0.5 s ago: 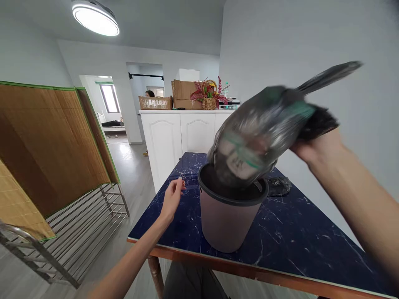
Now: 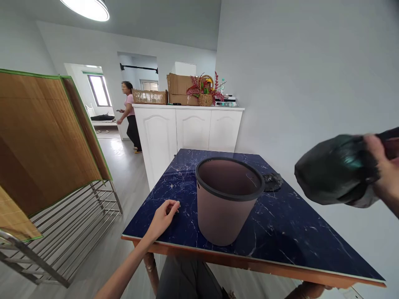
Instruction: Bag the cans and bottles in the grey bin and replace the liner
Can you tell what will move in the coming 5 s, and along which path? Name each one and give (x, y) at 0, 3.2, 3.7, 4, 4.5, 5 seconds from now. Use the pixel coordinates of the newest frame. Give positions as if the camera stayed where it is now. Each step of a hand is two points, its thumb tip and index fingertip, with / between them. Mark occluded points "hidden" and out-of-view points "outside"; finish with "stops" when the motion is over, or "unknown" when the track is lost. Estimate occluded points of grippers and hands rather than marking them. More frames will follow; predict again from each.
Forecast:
grey bin with dark rim: (226, 201) (226, 201) (226, 201) (228, 196) (235, 168) (235, 168)
empty black bin liner: (272, 181) (272, 181) (272, 181) (272, 181) (272, 181) (262, 224)
left hand: (180, 202)/(179, 208) (182, 203)/(180, 210) (205, 226)/(201, 239) (246, 277)/(250, 247) (227, 223)/(223, 208) (240, 220)/(239, 228)

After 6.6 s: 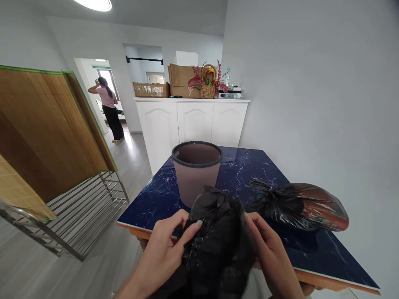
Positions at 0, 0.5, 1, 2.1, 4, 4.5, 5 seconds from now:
empty black bin liner: (217, 243) (206, 242) (208, 224) (197, 220) (143, 212) (135, 220) (175, 139)
left hand: (199, 220)/(183, 237) (188, 215)/(172, 234) (146, 190)/(151, 188) (162, 192)/(163, 207) unknown
right hand: (243, 222)/(237, 231) (236, 226)/(225, 219) (249, 210)/(237, 211) (247, 218)/(242, 210) (184, 216)/(177, 179) (175, 189)/(161, 174) (223, 118)/(215, 113)

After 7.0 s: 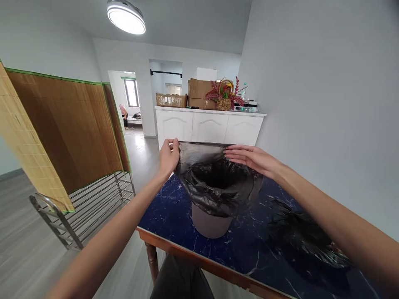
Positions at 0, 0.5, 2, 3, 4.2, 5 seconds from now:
grey bin with dark rim: (212, 218) (212, 218) (254, 186) (270, 191) stops
filled black trash bag: (312, 238) (312, 238) (312, 238) (313, 231) (204, 202) (206, 203)
empty black bin liner: (217, 179) (217, 185) (260, 170) (281, 176) stops
left hand: (177, 140)/(179, 145) (186, 167)/(187, 167) (191, 224)/(185, 192) (189, 218)/(186, 196) (199, 215)/(199, 211) (193, 210)/(190, 211)
right hand: (232, 151)/(224, 150) (246, 166)/(238, 168) (260, 167)/(265, 165) (295, 230)/(304, 228) (204, 220)/(205, 218) (215, 218)/(215, 225)

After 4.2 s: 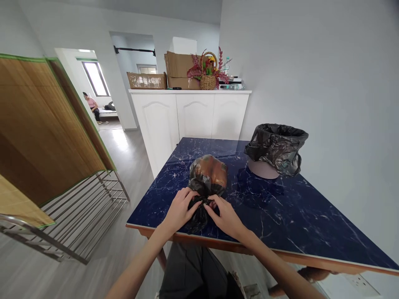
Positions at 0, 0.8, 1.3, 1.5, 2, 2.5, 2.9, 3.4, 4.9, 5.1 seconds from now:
filled black trash bag: (206, 187) (210, 188) (203, 187) (205, 189) (195, 197) (195, 198) (193, 196) (200, 199) (197, 203) (199, 203)
clear bottle with teal cap: hidden hidden hidden hidden hidden hidden (187, 208) hidden hidden (135, 158)
left hand: (200, 201)/(200, 197) (194, 198)/(190, 199) (174, 187)/(172, 187) (183, 195)/(180, 191) (159, 186)/(158, 188) (161, 222)/(168, 224) (187, 232)/(192, 220) (174, 220)/(176, 219) unknown
right hand: (207, 205)/(207, 203) (219, 201)/(219, 208) (235, 200)/(235, 201) (217, 208)/(215, 195) (226, 250)/(220, 246) (197, 244)/(182, 234) (206, 227)/(192, 210) (202, 216)/(192, 199) (209, 221)/(202, 204) (215, 220)/(210, 203)

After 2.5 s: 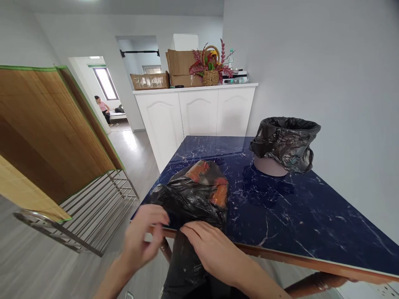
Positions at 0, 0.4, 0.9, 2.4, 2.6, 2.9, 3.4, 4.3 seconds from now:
filled black trash bag: (193, 197) (192, 196) (197, 199) (196, 202) (199, 202) (201, 200) (201, 194) (184, 189)
clear bottle with teal cap: hidden (187, 207) hidden hidden (128, 159) (166, 161) (169, 154) (169, 154)
left hand: (158, 221)/(164, 223) (186, 230)/(191, 219) (174, 218)/(176, 217) unknown
right hand: (196, 243)/(180, 233) (206, 226)/(192, 209) (200, 216)/(190, 198) (209, 221)/(201, 203) (216, 219)/(211, 202) (220, 218)/(216, 203) (220, 216)/(210, 208) (190, 180)/(186, 175)

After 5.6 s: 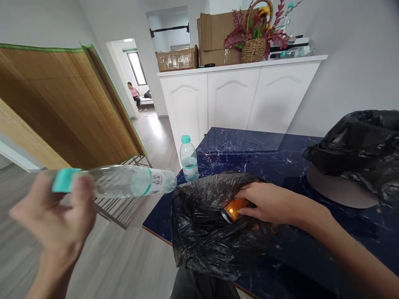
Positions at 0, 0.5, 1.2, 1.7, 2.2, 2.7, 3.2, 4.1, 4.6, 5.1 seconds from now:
filled black trash bag: (218, 224) (225, 236) (236, 245) (236, 245) (236, 245) (228, 234) (228, 238) (253, 254) (276, 257) (278, 256)
clear bottle with teal cap: (122, 182) (172, 173) (179, 168) stops
orange soda can: (235, 208) (241, 218) (252, 224) (227, 209) (165, 204) (165, 188) (167, 191) (165, 196) stops
left hand: (90, 184)/(82, 194) (167, 159)/(155, 168) (163, 156)/(159, 165) (238, 237)/(226, 203) (178, 218)/(168, 205) (175, 195)/(162, 191) (176, 198)/(162, 189) (175, 236)/(173, 224) (184, 250)/(184, 238) (193, 256)/(194, 243)
right hand: (242, 209)/(235, 207) (255, 225)/(232, 212) (261, 251)/(233, 216) (225, 227)/(212, 194) (239, 241)/(221, 213) (240, 231)/(228, 225) (247, 227)/(236, 229) (313, 255)/(304, 253) (338, 256)/(345, 273) (327, 256)/(329, 262)

